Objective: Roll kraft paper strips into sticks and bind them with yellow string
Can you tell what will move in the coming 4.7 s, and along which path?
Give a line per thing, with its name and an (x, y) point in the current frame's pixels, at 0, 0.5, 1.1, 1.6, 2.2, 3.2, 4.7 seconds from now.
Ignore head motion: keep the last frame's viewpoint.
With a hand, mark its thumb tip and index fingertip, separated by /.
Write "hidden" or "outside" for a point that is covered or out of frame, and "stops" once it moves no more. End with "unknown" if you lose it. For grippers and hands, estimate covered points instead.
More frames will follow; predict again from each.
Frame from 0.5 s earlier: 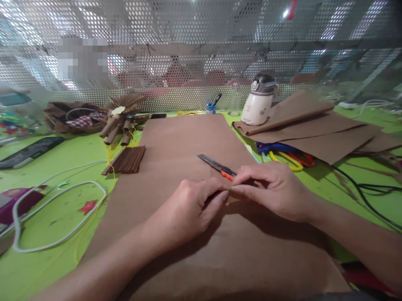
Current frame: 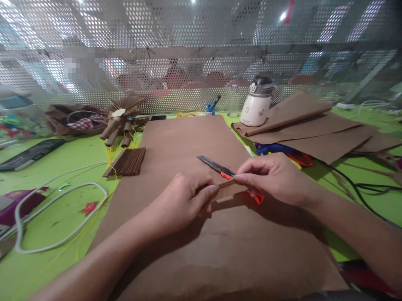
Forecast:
folded kraft paper strip: (226, 185) (230, 186) (236, 208) (225, 183) (225, 184) stops
left hand: (216, 189)/(212, 209) (218, 181)/(214, 198) (226, 182)/(229, 183) (218, 185)/(221, 181) (226, 190)/(225, 188) (227, 188)/(230, 200) (218, 199)/(230, 196)
right hand: (236, 179)/(238, 184) (242, 170)/(230, 165) (233, 199)/(230, 208) (233, 184)/(228, 183) (236, 188)/(228, 185) (236, 196)/(222, 185) (235, 188)/(232, 190)

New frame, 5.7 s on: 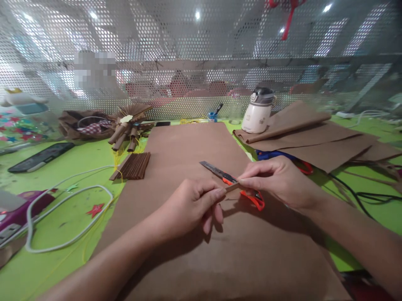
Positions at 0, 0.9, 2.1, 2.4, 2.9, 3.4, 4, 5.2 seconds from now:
folded kraft paper strip: (231, 188) (228, 178) (227, 189) (229, 187) (230, 187) (231, 186) (231, 188) (225, 189)
left hand: (229, 190)/(227, 221) (218, 182)/(215, 197) (223, 190)/(221, 193) (228, 192)/(223, 190) (231, 190)/(222, 190) (231, 190)/(228, 189) (232, 195)/(231, 196) (230, 192)/(226, 196)
right hand: (243, 184)/(240, 187) (248, 162)/(239, 163) (234, 194)/(227, 191) (234, 193)/(227, 191) (233, 190)/(228, 184) (233, 193)/(229, 183) (234, 192)/(230, 189) (231, 188)/(233, 195)

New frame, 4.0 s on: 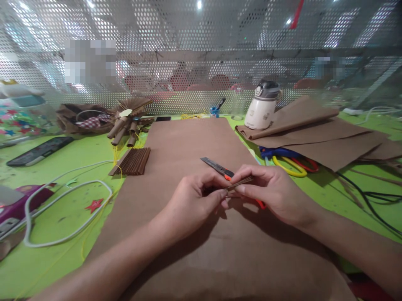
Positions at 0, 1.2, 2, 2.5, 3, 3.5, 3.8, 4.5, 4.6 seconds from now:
left hand: (235, 193)/(234, 194) (232, 190)/(228, 194) (223, 192)/(232, 200) (226, 194)/(236, 194) (229, 197)/(236, 196) (223, 192)/(227, 200) (220, 190)/(218, 204) (222, 184)/(217, 202) (222, 183)/(216, 202)
right hand: (236, 189)/(232, 187) (233, 185)/(235, 193) (236, 191)/(232, 189) (236, 190)/(230, 189) (239, 193)/(232, 194) (240, 188)/(240, 192) (241, 182)/(248, 190) (245, 171)/(251, 179) (246, 169)/(250, 178)

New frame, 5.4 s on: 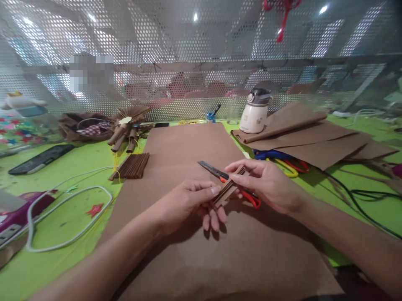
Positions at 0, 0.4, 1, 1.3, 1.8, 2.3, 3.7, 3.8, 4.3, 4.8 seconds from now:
folded kraft paper strip: (228, 189) (229, 193) (229, 195) (228, 196) (226, 194) (227, 196) (224, 198) (225, 199) (225, 191) (221, 190)
left hand: (222, 189)/(230, 204) (228, 197)/(231, 207) (227, 198)/(231, 207) (228, 199)/(232, 207) (225, 197)/(226, 204) (229, 200)/(232, 211) (226, 198)/(235, 206) (225, 199)/(232, 210) (225, 198)/(228, 206) (223, 196)/(221, 204)

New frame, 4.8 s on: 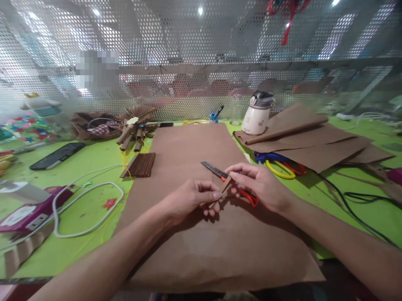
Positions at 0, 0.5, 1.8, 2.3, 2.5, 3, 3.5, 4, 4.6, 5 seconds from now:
folded kraft paper strip: (222, 189) (224, 188) (222, 191) (222, 188) (220, 187) (221, 182) (221, 188) (219, 209) (221, 203) (221, 205)
left hand: (224, 194)/(222, 201) (222, 191)/(220, 200) (213, 198)/(212, 197) (213, 190)/(220, 190) (214, 188)/(218, 190) (215, 184)/(217, 194) (219, 185)/(217, 201) (226, 207)/(229, 204) (226, 203)/(226, 206) (226, 201)/(227, 199)
right hand: (232, 176)/(226, 175) (231, 180)/(226, 177) (232, 190)/(227, 189) (232, 186)/(227, 187) (231, 186)/(224, 185) (233, 180)/(231, 183) (232, 184)/(230, 187) (230, 192)/(223, 191) (231, 191)/(222, 180) (230, 185)/(227, 182)

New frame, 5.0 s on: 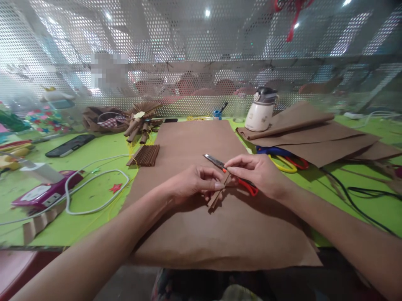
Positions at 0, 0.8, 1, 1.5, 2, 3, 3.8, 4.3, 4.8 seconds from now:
folded kraft paper strip: (219, 191) (212, 171) (209, 166) (193, 150) (198, 158) (198, 160) (201, 162) (200, 165) (187, 143)
scissors with yellow and red handles: (283, 162) (283, 162) (283, 162) (283, 162) (277, 161) (298, 164) (331, 170) (309, 182) (277, 200)
blue hot glue gun: (270, 151) (270, 151) (270, 151) (270, 151) (270, 151) (278, 151) (283, 167) (267, 162) (267, 162)
left hand: (224, 186)/(226, 185) (216, 166)/(211, 168) (214, 166)/(209, 164) (198, 154)/(193, 150) (199, 156)/(195, 154) (203, 157)/(197, 156) (206, 160)/(200, 158) (205, 159)/(200, 158) (190, 144)/(188, 146)
right hand: (229, 171)/(226, 170) (239, 155)/(236, 159) (246, 151)/(245, 157) (267, 167)/(264, 171) (283, 164)/(282, 165) (317, 166)/(304, 162) (353, 176)/(329, 171) unknown

